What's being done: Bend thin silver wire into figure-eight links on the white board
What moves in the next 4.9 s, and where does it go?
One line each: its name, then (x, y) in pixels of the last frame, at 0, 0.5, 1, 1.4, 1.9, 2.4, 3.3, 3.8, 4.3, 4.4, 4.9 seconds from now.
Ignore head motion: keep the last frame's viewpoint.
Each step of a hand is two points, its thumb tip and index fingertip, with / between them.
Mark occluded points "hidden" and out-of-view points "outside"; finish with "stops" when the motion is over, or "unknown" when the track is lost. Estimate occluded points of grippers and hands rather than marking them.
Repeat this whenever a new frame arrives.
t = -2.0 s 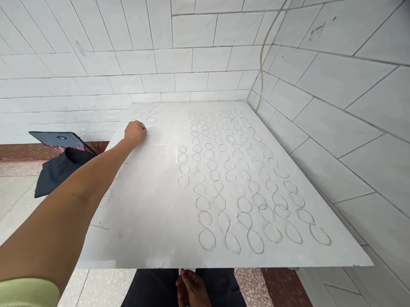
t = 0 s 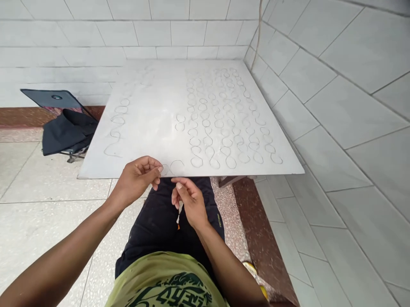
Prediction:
thin silver wire piece: (172, 167) (170, 184) (167, 189) (169, 188) (172, 190) (172, 193) (168, 188) (173, 190) (175, 192) (174, 192) (177, 195)
left hand: (166, 169)/(162, 170) (171, 201)/(171, 196) (168, 193)/(168, 191) (167, 193)/(166, 192) (173, 197)/(174, 196) (170, 196)/(173, 195) (175, 196)/(171, 193) (178, 196)/(174, 196) (181, 197)/(177, 197) (180, 197)/(177, 198) (183, 203)/(180, 204)
right hand: (178, 184)/(172, 182) (170, 190)/(169, 195) (171, 193)/(171, 201) (171, 194)/(172, 200) (173, 194)/(173, 192) (177, 197)/(174, 199) (186, 188)/(188, 193) (191, 193)/(184, 198) (185, 192)/(182, 201) stops

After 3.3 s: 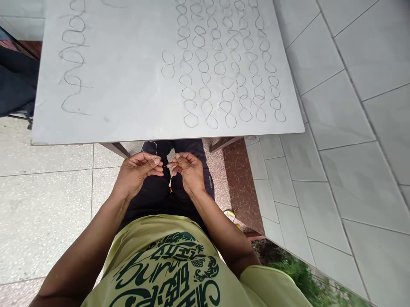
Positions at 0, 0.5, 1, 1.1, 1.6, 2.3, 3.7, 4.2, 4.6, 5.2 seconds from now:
thin silver wire piece: (154, 153) (160, 155) (163, 158) (162, 158) (166, 161) (160, 161) (156, 164) (156, 162) (161, 162) (160, 168)
left hand: (162, 162)/(158, 160) (166, 163)/(162, 163) (170, 163)/(165, 164) (169, 163)/(165, 165) (173, 169)/(170, 170) (156, 154)/(158, 157) (160, 168)/(163, 163) (163, 166)/(162, 163) (155, 153)/(160, 157) (157, 155)/(160, 163)
right hand: (176, 153)/(177, 158) (182, 158)/(174, 164) (175, 158)/(171, 167) (174, 157)/(171, 167) (176, 155)/(171, 168) (174, 158)/(170, 171) (165, 169)/(165, 176) (164, 170)/(165, 178) stops

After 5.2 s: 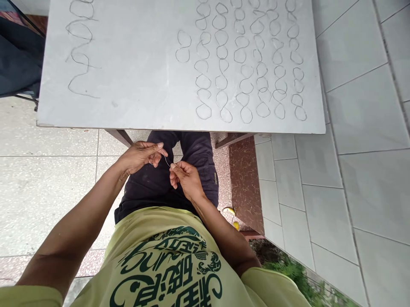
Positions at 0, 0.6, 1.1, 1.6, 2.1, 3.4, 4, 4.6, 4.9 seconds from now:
thin silver wire piece: (166, 159) (165, 155) (163, 164) (163, 163) (169, 146) (140, 110) outside outside outside
left hand: (164, 145)/(166, 154) (161, 137)/(166, 146) (167, 144)/(165, 154) (166, 138)/(167, 147) (159, 156)/(159, 156) (140, 127)/(145, 129) outside outside outside/(152, 1)
right hand: (171, 164)/(172, 172) (171, 164)/(171, 171) (169, 169)/(168, 176) (177, 165)/(174, 171) (182, 158)/(178, 164) (186, 164)/(177, 173) (184, 160)/(176, 169) (183, 155)/(176, 164) (181, 156)/(175, 165)

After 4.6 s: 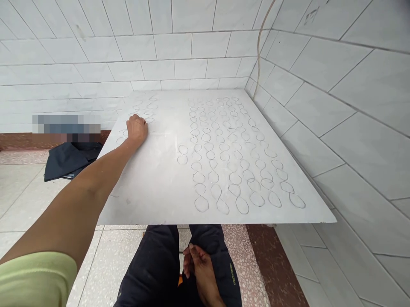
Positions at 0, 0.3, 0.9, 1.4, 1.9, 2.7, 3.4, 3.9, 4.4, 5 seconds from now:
thin silver wire piece: (183, 154) (183, 154) (177, 159) (169, 232) (173, 247) (173, 249) (169, 251) (170, 254) (169, 251) (180, 261)
left hand: (147, 123)/(147, 125) (168, 134)/(168, 133) (170, 156)/(171, 156) (161, 210)/(162, 209) (173, 229)/(172, 227) (175, 257)/(173, 261) (170, 257)/(168, 261) (170, 261)/(168, 261) (172, 255)/(171, 260) (180, 268)/(178, 274)
right hand: (192, 244)/(185, 255) (189, 246)/(183, 256) (187, 254)/(182, 261) (190, 247)/(178, 248) (178, 246)/(176, 244) (182, 245)/(180, 247) (178, 266)/(174, 262) (178, 270)/(173, 263) (179, 265)/(174, 262) (188, 248)/(181, 248)

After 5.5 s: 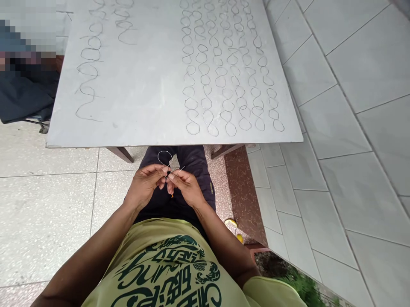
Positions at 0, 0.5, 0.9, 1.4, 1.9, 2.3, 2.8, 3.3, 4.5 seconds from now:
thin silver wire piece: (167, 165) (160, 169) (165, 168) (168, 168) (164, 171) (160, 176) (155, 181) (167, 165) (162, 165)
left hand: (169, 170)/(169, 171) (166, 176)/(165, 173) (151, 163)/(156, 164) (154, 159)/(158, 165) (161, 158)/(166, 160) (163, 161)/(159, 169) (158, 176)/(151, 177) (144, 151)/(155, 157) (166, 173)/(167, 178)
right hand: (171, 177)/(168, 182) (168, 181)/(168, 190) (168, 176)/(170, 185) (172, 177)/(174, 186) (168, 180)/(170, 188) (166, 182)/(169, 191) (163, 185)/(167, 193) (173, 178)/(173, 188) (171, 175)/(169, 187)

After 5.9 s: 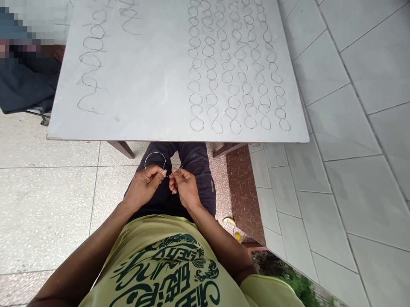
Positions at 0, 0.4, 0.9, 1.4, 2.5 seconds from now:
thin silver wire piece: (162, 164) (163, 159) (163, 159) (170, 168) (172, 160)
left hand: (166, 173)/(165, 180) (164, 164)/(163, 165) (163, 168)/(163, 165) (165, 176)/(171, 174) (162, 168)/(164, 169)
right hand: (172, 168)/(171, 178) (172, 168)/(171, 177) (173, 170)/(170, 178) (183, 154)/(181, 151) (192, 149)/(187, 147)

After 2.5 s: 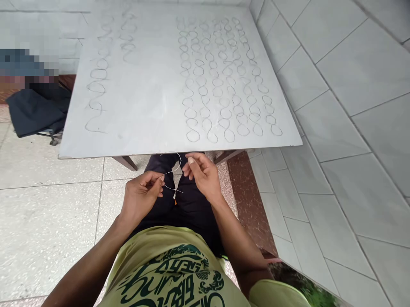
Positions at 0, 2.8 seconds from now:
thin silver wire piece: (173, 171) (123, 43)
right hand: (190, 160)/(185, 158) (183, 173)/(179, 178)

